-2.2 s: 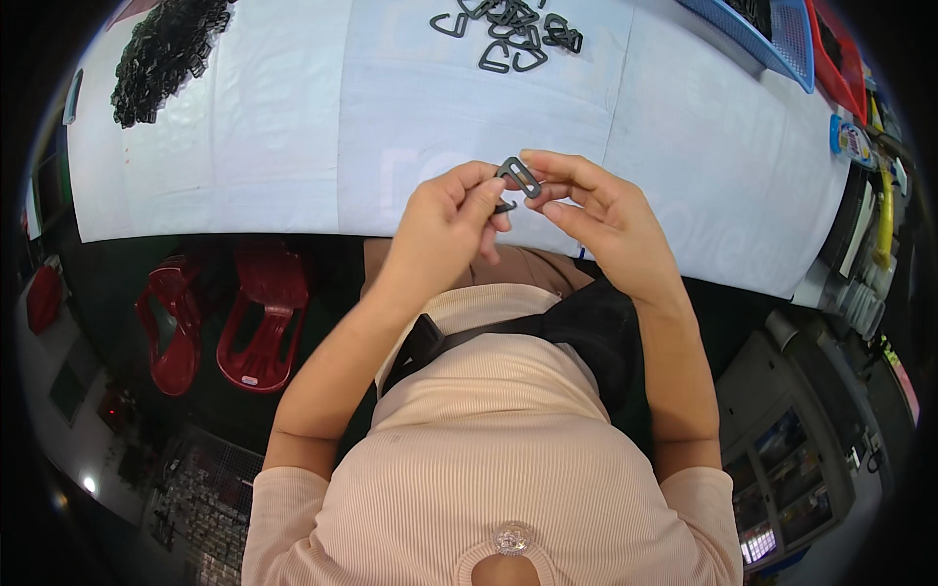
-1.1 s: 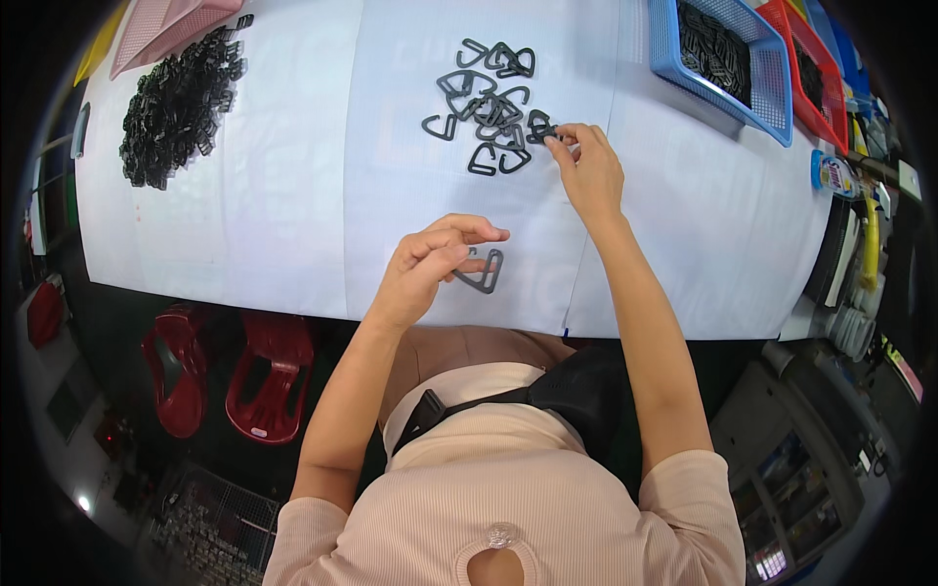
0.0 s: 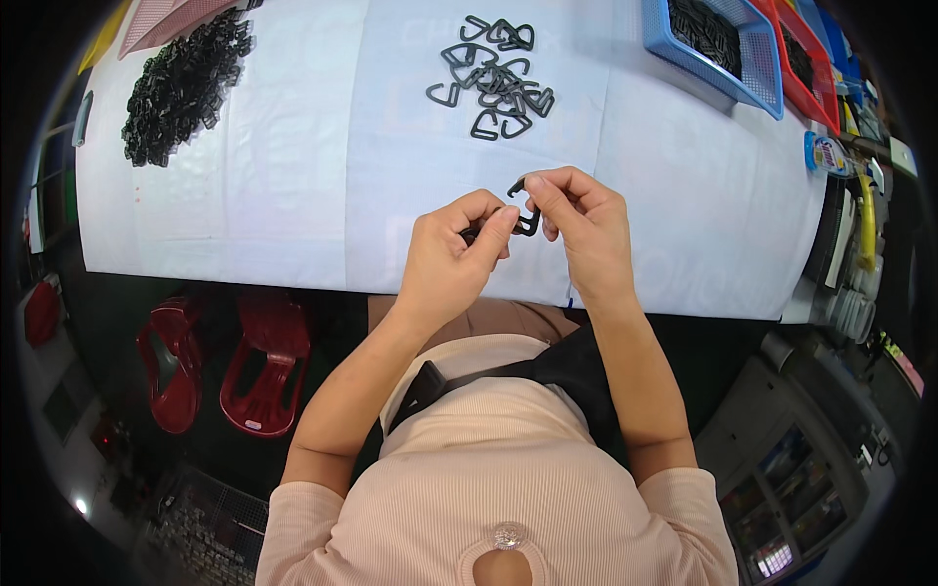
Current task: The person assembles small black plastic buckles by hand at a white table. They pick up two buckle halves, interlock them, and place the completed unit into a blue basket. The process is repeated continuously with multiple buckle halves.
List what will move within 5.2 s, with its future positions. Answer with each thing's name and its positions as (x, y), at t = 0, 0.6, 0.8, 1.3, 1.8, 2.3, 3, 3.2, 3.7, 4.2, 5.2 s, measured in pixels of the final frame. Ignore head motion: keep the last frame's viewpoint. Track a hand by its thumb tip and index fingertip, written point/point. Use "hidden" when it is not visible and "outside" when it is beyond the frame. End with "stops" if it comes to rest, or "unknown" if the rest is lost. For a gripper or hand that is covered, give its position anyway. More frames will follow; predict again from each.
black plastic hook buckle: (469, 231) (479, 273) (466, 264) hidden hidden hidden hidden hidden hidden hidden hidden
black plastic hook buckle: (526, 209) (534, 241) (523, 225) (503, 242) (503, 244) (516, 258) (532, 265) (517, 250) (526, 261) (530, 256) (512, 257)
left hand: (510, 211)/(508, 237) (518, 248)/(519, 270) (506, 237)/(513, 266) (493, 228)/(491, 244) (489, 223)/(493, 247) (489, 237)/(490, 269) (511, 265)/(510, 291) (494, 250)/(501, 279) (499, 263)/(505, 293) (501, 252)/(508, 281) (485, 243)/(497, 270)
right hand: (534, 179)/(526, 190) (533, 193)/(522, 213) (552, 182)/(524, 208) (515, 227)/(515, 243) (521, 251)/(512, 254) (535, 219)/(512, 250) (529, 235)/(522, 239) (524, 251)/(514, 236) (554, 216)/(540, 228) (559, 240)/(536, 243) (529, 239)/(521, 237)

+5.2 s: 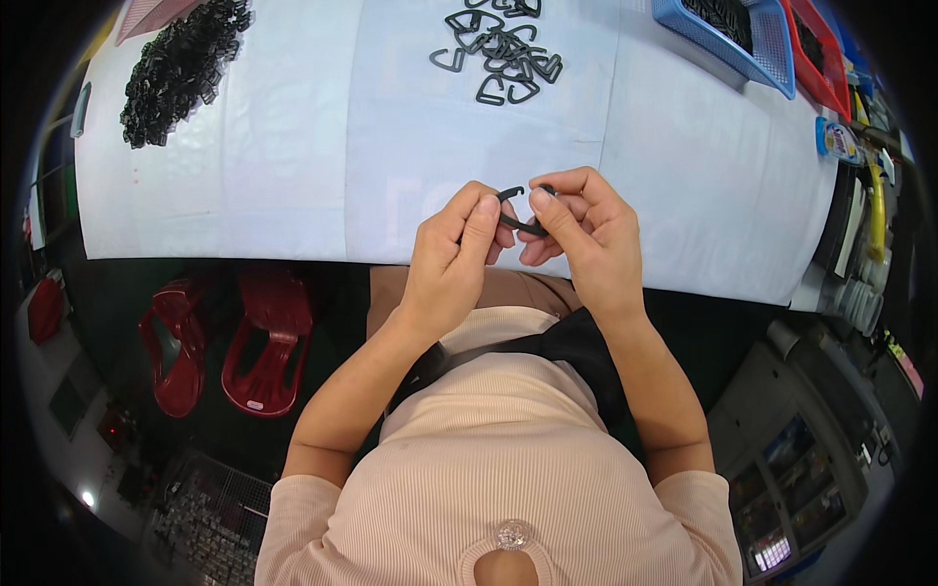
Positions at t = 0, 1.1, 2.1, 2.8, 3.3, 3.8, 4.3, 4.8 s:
black plastic hook buckle: (522, 214) (487, 179) hidden hidden hidden hidden hidden hidden
black plastic hook buckle: hidden hidden (527, 112) (521, 190) (518, 183) (522, 162) (497, 171) (521, 208)
left hand: (493, 198)/(505, 229) (465, 136)/(470, 168) (494, 107)/(508, 135) (500, 167)/(494, 206) (484, 153)/(500, 195) (489, 152)/(507, 170) (491, 159)/(505, 151) (506, 186)/(516, 168)
right hand: (540, 194)/(532, 194) (539, 70)/(539, 84) (544, 115)/(535, 88) (524, 151)/(516, 168) (553, 169)/(542, 151) (551, 156)/(536, 143) (518, 188)/(513, 190) (520, 173)/(517, 198)

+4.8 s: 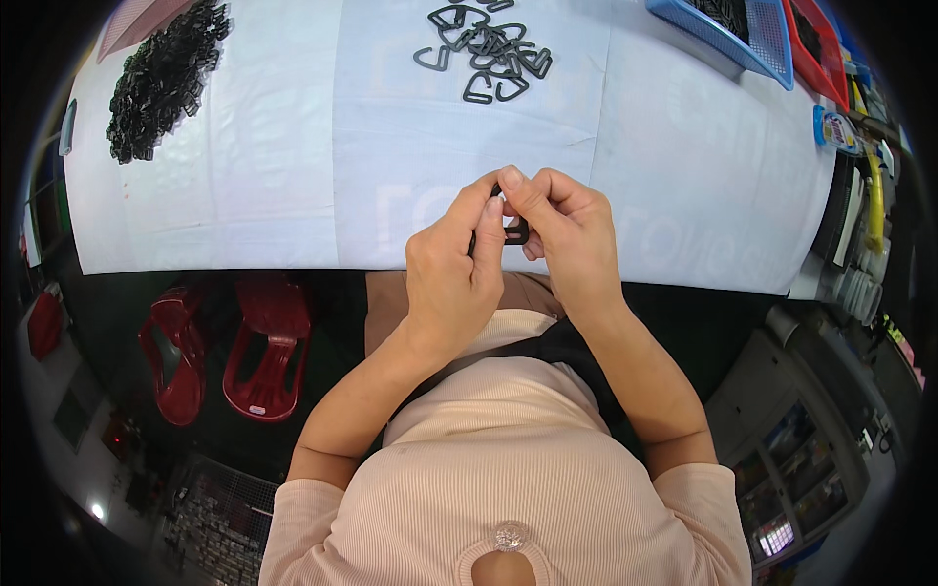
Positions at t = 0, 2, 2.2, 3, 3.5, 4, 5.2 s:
black plastic hook buckle: (510, 220) (482, 201) (496, 217) (523, 230) (513, 198) outside hidden
left hand: (494, 199)/(504, 177) (464, 207)/(478, 165) (487, 223)/(506, 183) (518, 232)/(519, 193) (496, 211)/(497, 158) outside (467, 48)/(472, 38)
right hand: (509, 183)/(506, 207) (553, 233)/(530, 181) (530, 227)/(514, 185) (532, 220)/(543, 203) (542, 184)/(527, 183) (571, 83)/(565, 103) (500, 56)/(505, 67)

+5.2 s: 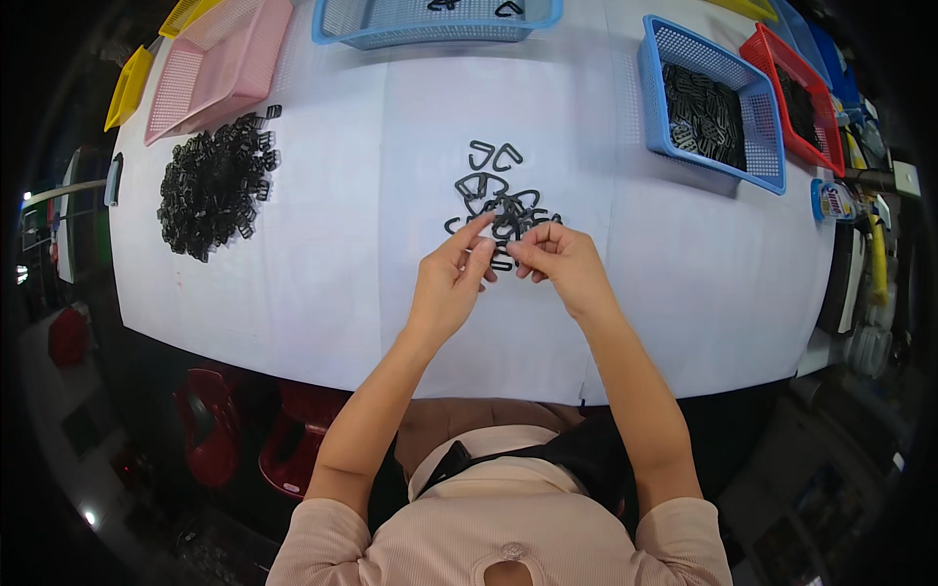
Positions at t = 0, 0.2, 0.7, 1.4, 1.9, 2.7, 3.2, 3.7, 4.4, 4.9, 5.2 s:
black plastic hook buckle: (498, 234) (510, 305) (496, 372) (507, 381) (508, 391) (506, 378) (493, 374) (490, 366) stops
left hand: (487, 245)/(492, 226) (502, 312)/(510, 280) (488, 381)/(495, 345) (488, 372)/(500, 367) (490, 377)/(495, 381) (482, 365)/(503, 352) (478, 347)/(504, 334) (468, 334)/(499, 330) (475, 356)/(494, 327) (471, 359)/(498, 342) (453, 344)/(501, 331)
right hand: (515, 246)/(520, 251) (538, 310)/(530, 308) (504, 369)/(500, 356) (525, 366)/(514, 368) (511, 372)/(508, 376) (519, 372)/(517, 370) (497, 374)/(503, 372) (494, 363)/(512, 353) (515, 367)/(518, 361) (502, 385)/(518, 365) (508, 378)/(520, 360)

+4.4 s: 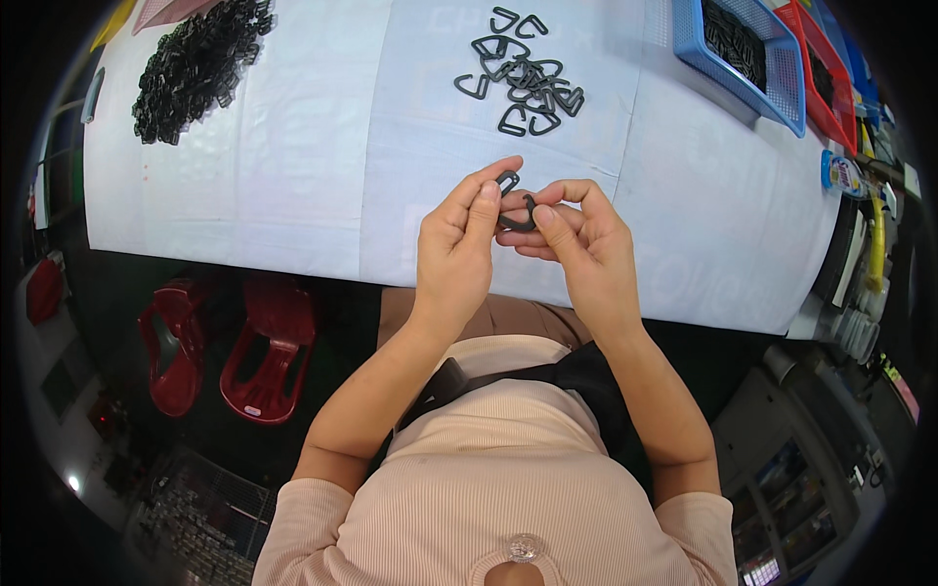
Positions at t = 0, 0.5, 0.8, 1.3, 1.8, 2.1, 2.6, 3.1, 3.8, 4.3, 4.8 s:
black plastic hook buckle: (514, 204) (518, 202) (513, 204) (510, 219) (518, 210) (523, 210) (523, 209) outside hidden hidden hidden
black plastic hook buckle: (503, 21) (503, 21) (503, 21) (503, 21) (503, 21) (503, 21) (503, 21) (503, 21) (508, 24) (565, 122) (553, 208)
left hand: (493, 188)/(516, 164) (490, 185)/(521, 177) (469, 163)/(525, 167) (485, 174)/(514, 192) (477, 199)/(507, 198) (492, 210)/(508, 196) (501, 211)/(510, 200) outside (507, 47)/(506, 25) (538, 112)/(539, 127) (521, 221)/(531, 205)
right hand: (545, 205)/(545, 204) (525, 229)/(546, 206) (533, 221)/(546, 205) (545, 215)/(531, 237) (557, 219)/(543, 234) (561, 219)/(540, 233) (540, 226)/(536, 235) (559, 173)/(566, 176) (560, 171)/(562, 175) (598, 151)/(585, 154) (583, 214)/(566, 222)

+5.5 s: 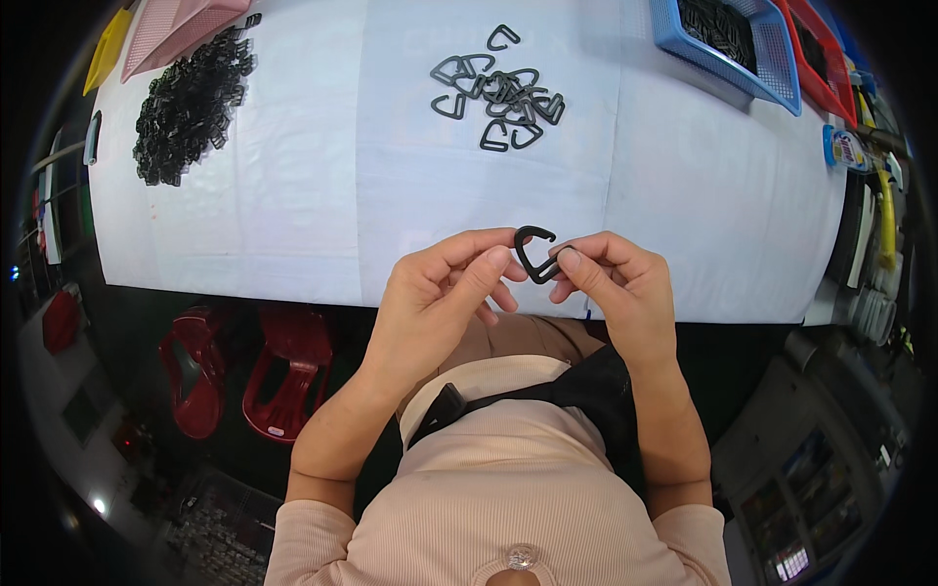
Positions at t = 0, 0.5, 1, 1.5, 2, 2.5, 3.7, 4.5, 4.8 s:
black plastic hook buckle: (536, 255) (536, 257) (517, 201) (401, 186) (416, 204) hidden hidden hidden hidden
black plastic hook buckle: (503, 38) (503, 38) (503, 38) (509, 39) (503, 76) (508, 210) (530, 271) (393, 180) (338, 177)
left hand: (501, 249)/(518, 236) (503, 242)/(521, 248) (497, 205)/(507, 223) (389, 156)/(424, 168) (430, 155)/(446, 157) (487, 208)/(494, 226) (510, 258)/(505, 291) (370, 161)/(390, 181) (334, 151)/(356, 169)
right hand: (569, 258)/(558, 260) (574, 247)/(552, 270) (537, 205)/(524, 208) (515, 55)/(504, 36) (511, 86)/(513, 78) (509, 215)/(508, 196) (533, 234)/(523, 226) (468, 72)/(467, 69) (460, 73)/(458, 62)

